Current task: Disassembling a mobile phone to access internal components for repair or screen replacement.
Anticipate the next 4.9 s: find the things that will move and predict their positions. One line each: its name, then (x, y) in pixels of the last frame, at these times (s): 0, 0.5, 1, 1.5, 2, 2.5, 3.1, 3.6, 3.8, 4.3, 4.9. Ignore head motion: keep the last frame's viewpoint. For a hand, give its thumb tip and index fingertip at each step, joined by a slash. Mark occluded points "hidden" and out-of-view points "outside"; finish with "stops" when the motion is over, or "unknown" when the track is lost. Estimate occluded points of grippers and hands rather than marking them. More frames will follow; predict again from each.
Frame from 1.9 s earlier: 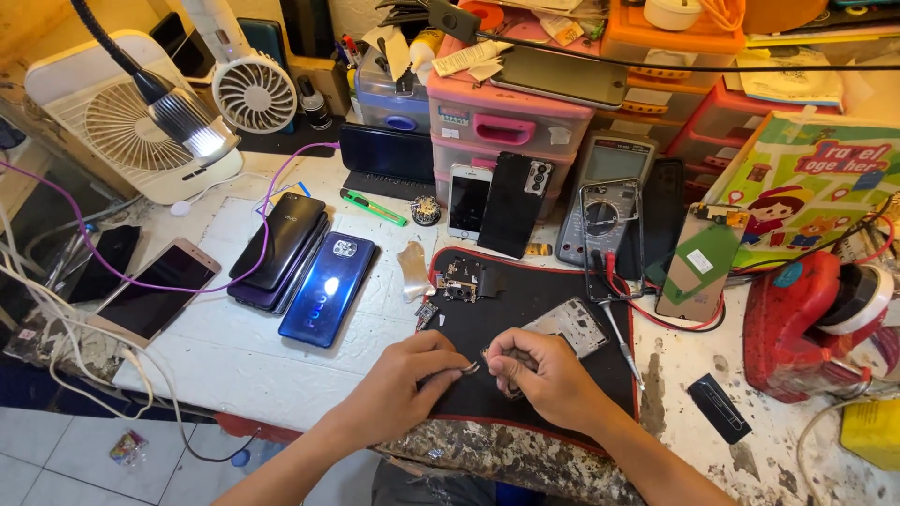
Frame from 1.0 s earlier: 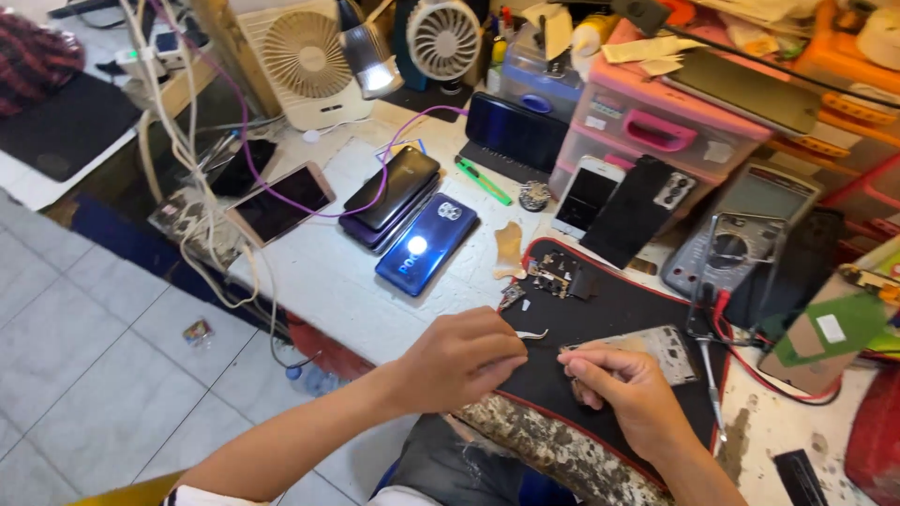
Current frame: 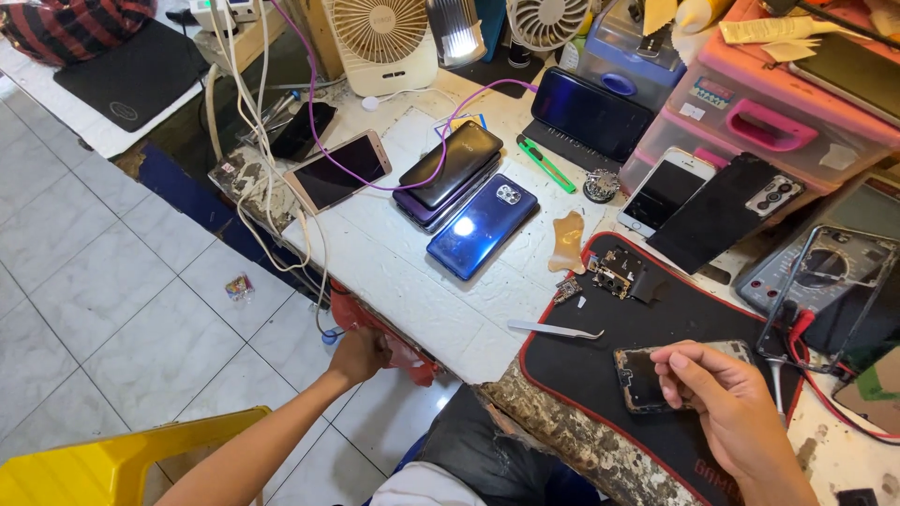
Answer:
curved metal tweezers: (555, 330) (555, 330) (612, 344) (614, 357) (614, 355) hidden hidden hidden hidden hidden hidden
disassembled phone frame: (685, 377) (674, 378) stops
left hand: (380, 353)/(379, 360) (538, 412)/(514, 419) (619, 353)/(608, 353) (624, 363)/(615, 369) (624, 360)/(614, 373) (633, 359)/(622, 369) (632, 356)/(616, 361) (633, 357)/(616, 360) (626, 355)/(610, 359) (648, 350)/(630, 357) (635, 352)/(617, 357)
right hand: (674, 358)/(650, 358) (664, 383)/(670, 394) (661, 379)/(682, 397) (654, 380)/(686, 397) (650, 378)/(681, 396) (645, 378)/(679, 393) (646, 378)/(682, 395) (646, 379)/(681, 395) (645, 378)/(680, 395) (662, 379)/(686, 394) (667, 380)/(686, 395)

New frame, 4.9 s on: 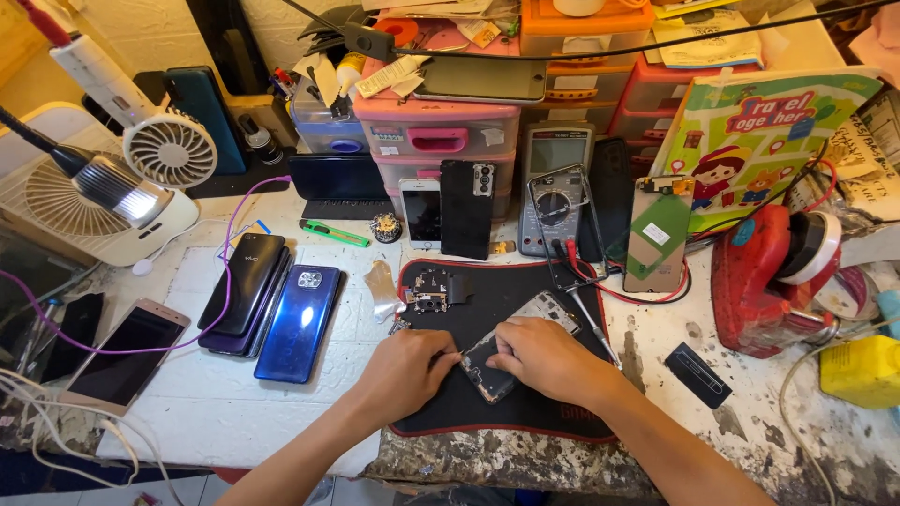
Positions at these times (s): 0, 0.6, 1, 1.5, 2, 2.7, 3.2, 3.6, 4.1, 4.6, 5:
left hand: (454, 354)/(444, 367) (469, 344)/(459, 354) (454, 352)/(444, 367) (468, 343)/(460, 352) (478, 331)/(474, 338) (454, 352)/(447, 360) (457, 349)/(452, 358) (495, 318)/(490, 323) (501, 314)/(485, 327) (505, 314)/(495, 319) (481, 331)/(478, 340)
right hand: (495, 357)/(512, 361) (490, 361)/(513, 360) (495, 357)/(513, 359) (524, 369)/(516, 364) (526, 410)/(502, 362) (526, 411)/(503, 365) (527, 412)/(502, 364) (526, 415)/(501, 364) stops

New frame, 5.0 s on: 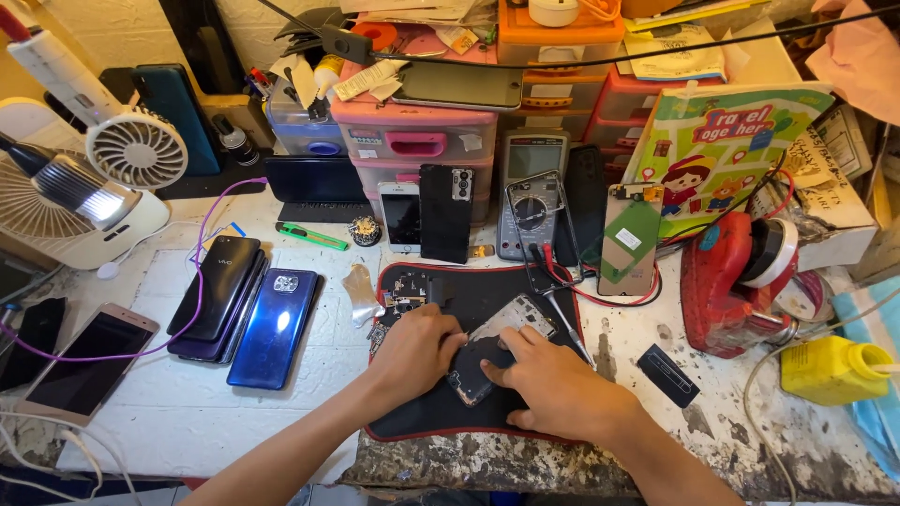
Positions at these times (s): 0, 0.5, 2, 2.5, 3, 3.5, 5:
left hand: (463, 334)/(459, 343) (460, 338)/(454, 349) (486, 317)/(480, 324) (476, 319)/(464, 326) (458, 328)/(447, 336) (476, 317)/(465, 326) (465, 325)/(457, 335)
right hand: (510, 423)/(482, 367) (510, 424)/(482, 367) (513, 424)/(486, 369) (512, 418)/(485, 359) (509, 396)/(485, 359) (506, 402)/(486, 359) (508, 407)/(485, 360)

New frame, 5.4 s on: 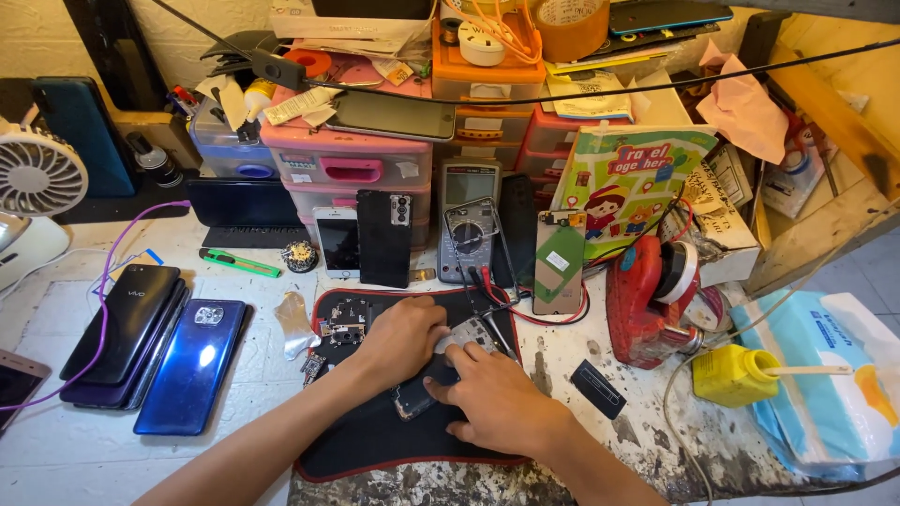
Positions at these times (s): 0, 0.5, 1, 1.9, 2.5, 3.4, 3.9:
left hand: (442, 328)/(432, 337) (435, 332)/(426, 340) (394, 357)/(386, 368) (443, 327)/(432, 338) (430, 337)/(419, 346) (440, 330)/(430, 340) (452, 320)/(443, 333)

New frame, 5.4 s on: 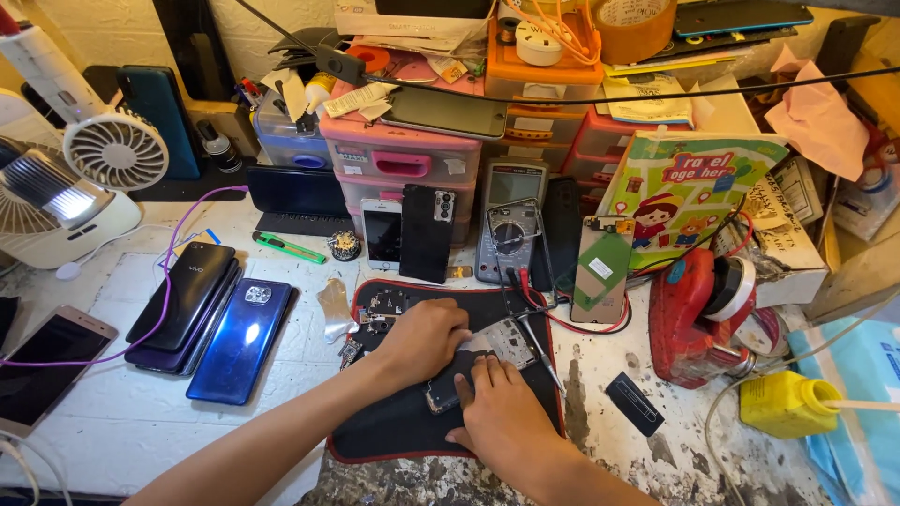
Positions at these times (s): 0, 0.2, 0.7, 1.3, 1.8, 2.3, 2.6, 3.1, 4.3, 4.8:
left hand: (468, 331)/(456, 339) (483, 326)/(471, 333) (497, 320)/(484, 326) (487, 319)/(476, 327) (492, 320)/(492, 325) (490, 315)/(492, 323) (487, 321)/(486, 325) (484, 320)/(488, 326) (494, 315)/(494, 325) (485, 317)/(485, 328)

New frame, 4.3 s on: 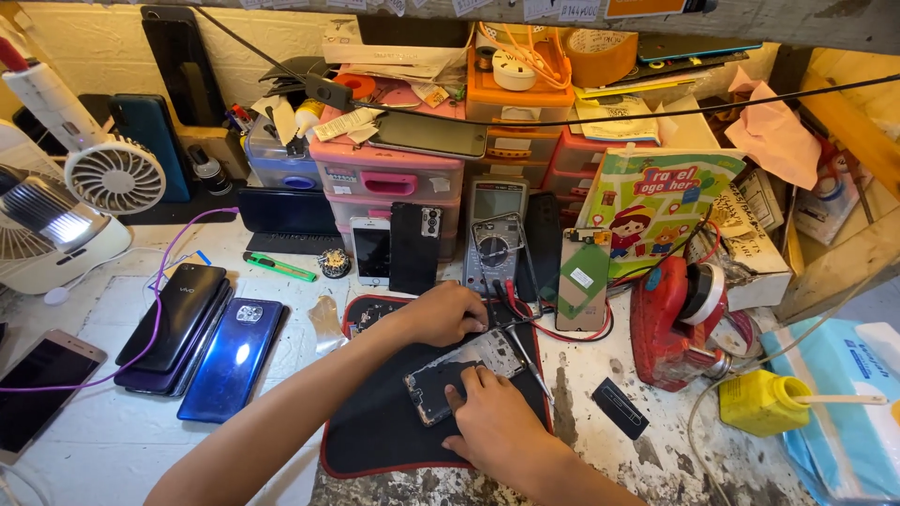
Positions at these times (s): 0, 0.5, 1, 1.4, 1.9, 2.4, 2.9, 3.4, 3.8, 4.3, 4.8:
left hand: (481, 324)/(481, 333) (472, 326)/(472, 336) (477, 322)/(476, 333) (470, 323)/(473, 333) (427, 349)/(434, 357) (463, 329)/(469, 335) (460, 330)/(465, 338) (456, 338)/(458, 347) (451, 342)/(449, 347) (467, 326)/(472, 335) (456, 335)/(460, 340)

